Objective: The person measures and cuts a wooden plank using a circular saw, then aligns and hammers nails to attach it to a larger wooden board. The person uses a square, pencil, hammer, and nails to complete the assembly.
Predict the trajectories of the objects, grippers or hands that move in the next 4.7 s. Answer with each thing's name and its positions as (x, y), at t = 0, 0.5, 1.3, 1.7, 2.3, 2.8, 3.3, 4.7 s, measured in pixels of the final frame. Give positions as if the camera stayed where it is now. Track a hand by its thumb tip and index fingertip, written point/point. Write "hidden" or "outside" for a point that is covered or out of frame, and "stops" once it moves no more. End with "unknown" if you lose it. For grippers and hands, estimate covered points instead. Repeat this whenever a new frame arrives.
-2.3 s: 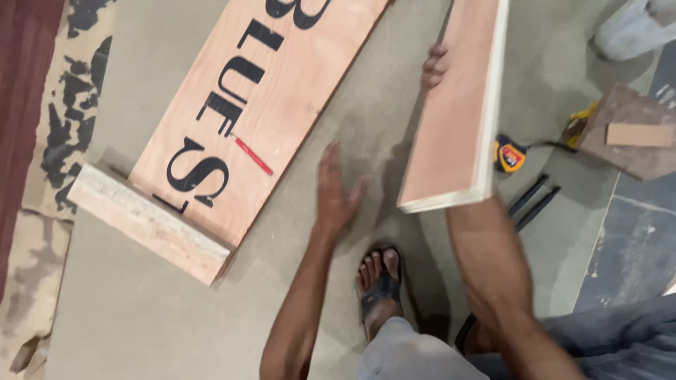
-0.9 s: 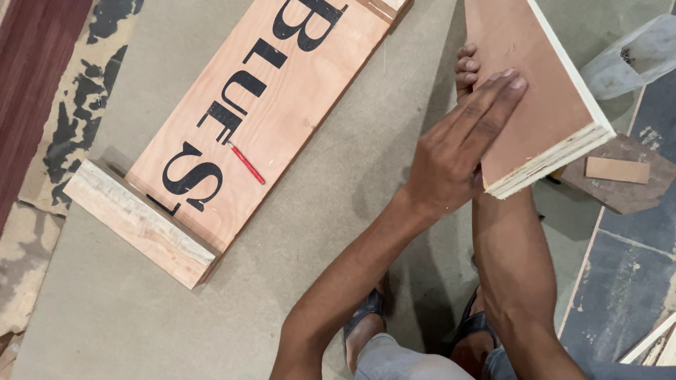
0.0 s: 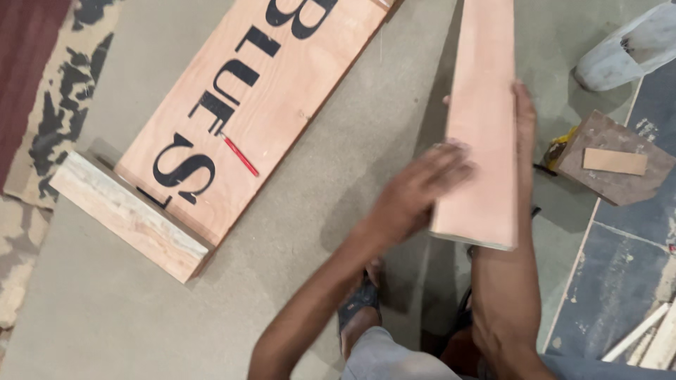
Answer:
narrow plywood strip: (483, 106) (314, 135) (238, 140) (234, 132) (239, 122) (261, 110) (259, 110) (262, 125)
red pencil: (240, 154) (240, 154) (282, 81) (411, 181) stops
left hand: (435, 180)/(468, 159) (304, 212)/(262, 181) (260, 217)/(221, 180) (255, 211)/(211, 178) (251, 202)/(199, 183) (254, 200)/(209, 177) (253, 200)/(209, 178) (245, 205)/(208, 185)
right hand: (512, 83)/(477, 81) (325, 181)/(326, 181) (281, 75)/(274, 80) (327, 151)/(289, 122) (302, 128)/(256, 105) (305, 133)/(265, 111) (299, 135)/(263, 112) (298, 125)/(266, 109)

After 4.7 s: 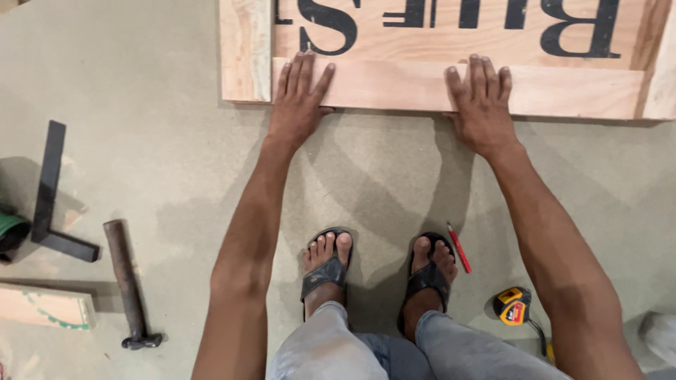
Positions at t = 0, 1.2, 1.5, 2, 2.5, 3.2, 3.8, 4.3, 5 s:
narrow plywood strip: (454, 88) (454, 87) (433, 97) (441, 95) (437, 95) stops
left hand: (332, 112)/(333, 64) (426, 118)/(448, 77) (554, 132)/(599, 91) (552, 122)/(597, 86) (579, 133)/(623, 98) (661, 186)/outside (671, 188)/outside outside (570, 104)/(585, 103)
right hand: (448, 112)/(451, 70) (544, 113)/(576, 100) (595, 139)/(629, 130) (583, 133)/(627, 120) (599, 154)/(644, 142) outside outside outside (659, 200)/outside

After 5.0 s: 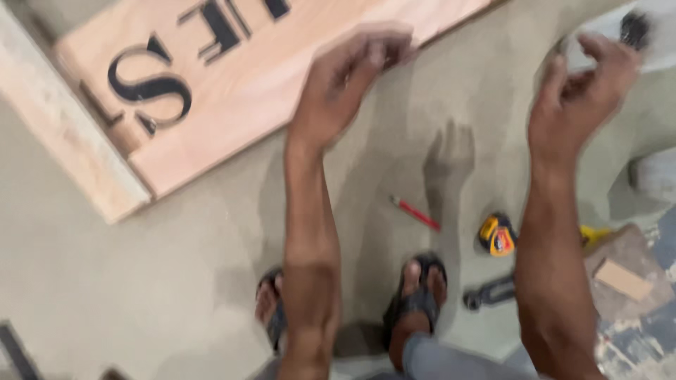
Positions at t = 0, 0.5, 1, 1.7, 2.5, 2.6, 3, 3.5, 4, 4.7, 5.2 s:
narrow plywood strip: (301, 90) (315, 81) (318, 160) (316, 164) (306, 162) stops
red pencil: (415, 213) (402, 212) (510, 134) stops
white plastic jug full of nails: (623, 40) (626, 54) stops
handful of nails: hidden hidden hidden (612, 48) (456, 155) (449, 162) (442, 163) stops
left hand: (382, 54)/(402, 40) (328, 116)/(310, 47) (340, 190)/(327, 136) (417, 144)/(411, 96) (410, 147)/(416, 115) (418, 153)/(427, 132) (429, 159)/(432, 151) (438, 152)/(443, 148) (405, 140)/(405, 132) (398, 155)/(400, 142) (389, 146)/(386, 110)
right hand: (551, 74)/(569, 49) (405, 219)/(407, 201) (570, 103)/(585, 93) (618, 51)/(625, 41) (472, 152)/(469, 142) (465, 158)/(461, 145) (520, 222)/(518, 218) (520, 286)/(544, 284) (456, 150)/(466, 139) (448, 139)/(439, 131) (462, 124)/(454, 120)

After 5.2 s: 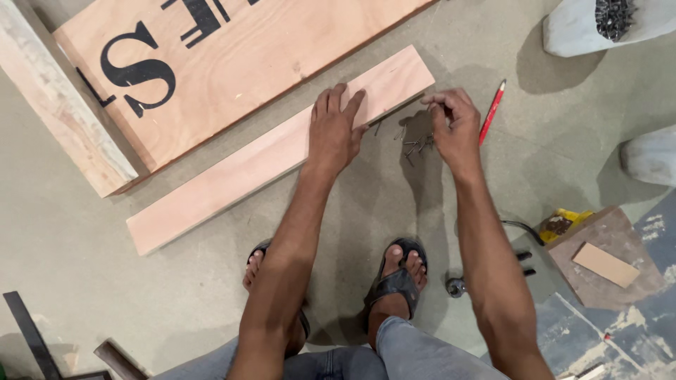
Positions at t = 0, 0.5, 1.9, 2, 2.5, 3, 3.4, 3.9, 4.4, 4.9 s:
narrow plywood strip: (285, 148) (270, 142) (292, 140) (292, 132) (272, 149) stops
ball-peen hammer: (120, 362) (120, 362) (120, 362) (120, 362) (120, 362) outside (150, 376) (300, 151) (472, 93) (473, 158)
left hand: (364, 127)/(360, 90) (352, 98)/(352, 80) (360, 126)/(356, 88) (361, 122)/(360, 91) (281, 161)/(273, 155) (137, 356)/(124, 369) (118, 378)/outside (340, 154)/(347, 137) (394, 106)/(392, 104) (414, 70)/(413, 66)
right hand: (433, 102)/(424, 97) (390, 74)/(382, 68) (430, 109)/(433, 104) (416, 111)/(417, 110) (290, 143)/(288, 141) (250, 148)/(254, 151) (268, 126)/(269, 130) (304, 96)/(287, 128) (464, 99)/(470, 65) (467, 163)/(482, 144)

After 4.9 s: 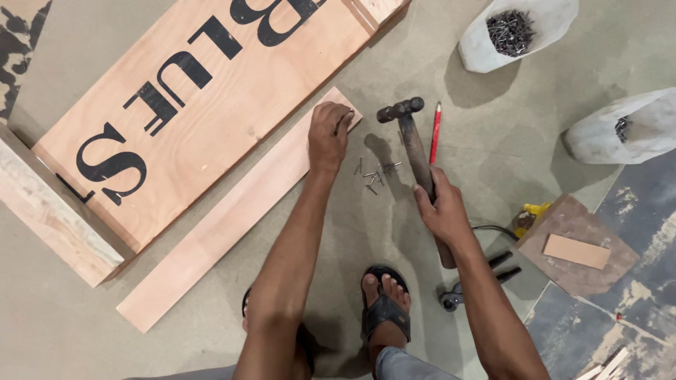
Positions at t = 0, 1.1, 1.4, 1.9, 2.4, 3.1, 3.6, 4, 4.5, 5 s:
ball-peen hammer: (423, 179) (401, 149) (410, 145) (418, 143) (411, 130) (403, 181) (399, 183) (391, 175) (378, 168) (363, 150)
steel nail: (349, 114) (354, 115) (353, 114) (346, 132) stops
steel nail: hidden hidden hidden hidden hidden hidden (354, 154) (316, 116) stops
left hand: (351, 115)/(349, 111) (353, 118)/(349, 112) (351, 115)/(347, 108) (331, 156)/(339, 134) (323, 133)/(326, 127) (328, 175)/(326, 148) (354, 154)/(348, 147) (316, 113)/(315, 109) (322, 116)/(317, 112) (320, 117)/(317, 112)
right hand: (418, 185)/(427, 165) (402, 179)/(413, 165) (413, 178)/(423, 162) (411, 178)/(423, 167) (409, 155)/(425, 152) (392, 181)/(391, 184) (389, 187)/(393, 193) (382, 185)/(384, 188) (373, 181)/(382, 179) (365, 175)/(378, 169)

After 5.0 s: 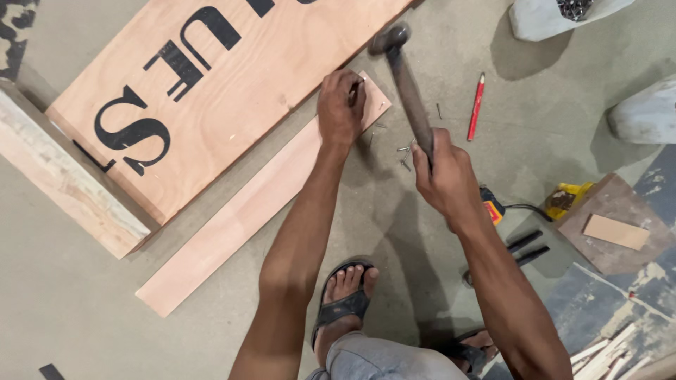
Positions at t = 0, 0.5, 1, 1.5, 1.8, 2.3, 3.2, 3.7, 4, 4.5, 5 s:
narrow plywood strip: (267, 193) (267, 193) (267, 193) (267, 193) (267, 193) (298, 161) (320, 139) stops
ball-peen hammer: (418, 121) (423, 109) (444, 126) (477, 158) (460, 159) (460, 170) (444, 173) (389, 188) (382, 188) (367, 163) (382, 166)
steel nail: hidden hidden hidden hidden hidden hidden (392, 144) (302, 129) stops
left hand: (360, 85)/(358, 80) (360, 84)/(355, 76) (373, 98)/(371, 84) (348, 98)/(346, 75) (346, 127)/(350, 108) (375, 129)/(353, 86) (391, 154)/(391, 144) (303, 132)/(298, 128) (303, 129)/(300, 125) (306, 133)/(302, 128) (304, 136)/(300, 128)
right hand: (414, 149)/(428, 142) (416, 149)/(428, 140) (433, 144)/(440, 146) (459, 169)/(460, 172) (446, 173)/(447, 181) (445, 180)/(445, 185) (431, 181)/(432, 187) (380, 196)/(383, 200) (373, 198)/(377, 200) (371, 196)/(380, 181) (374, 206)/(382, 197)

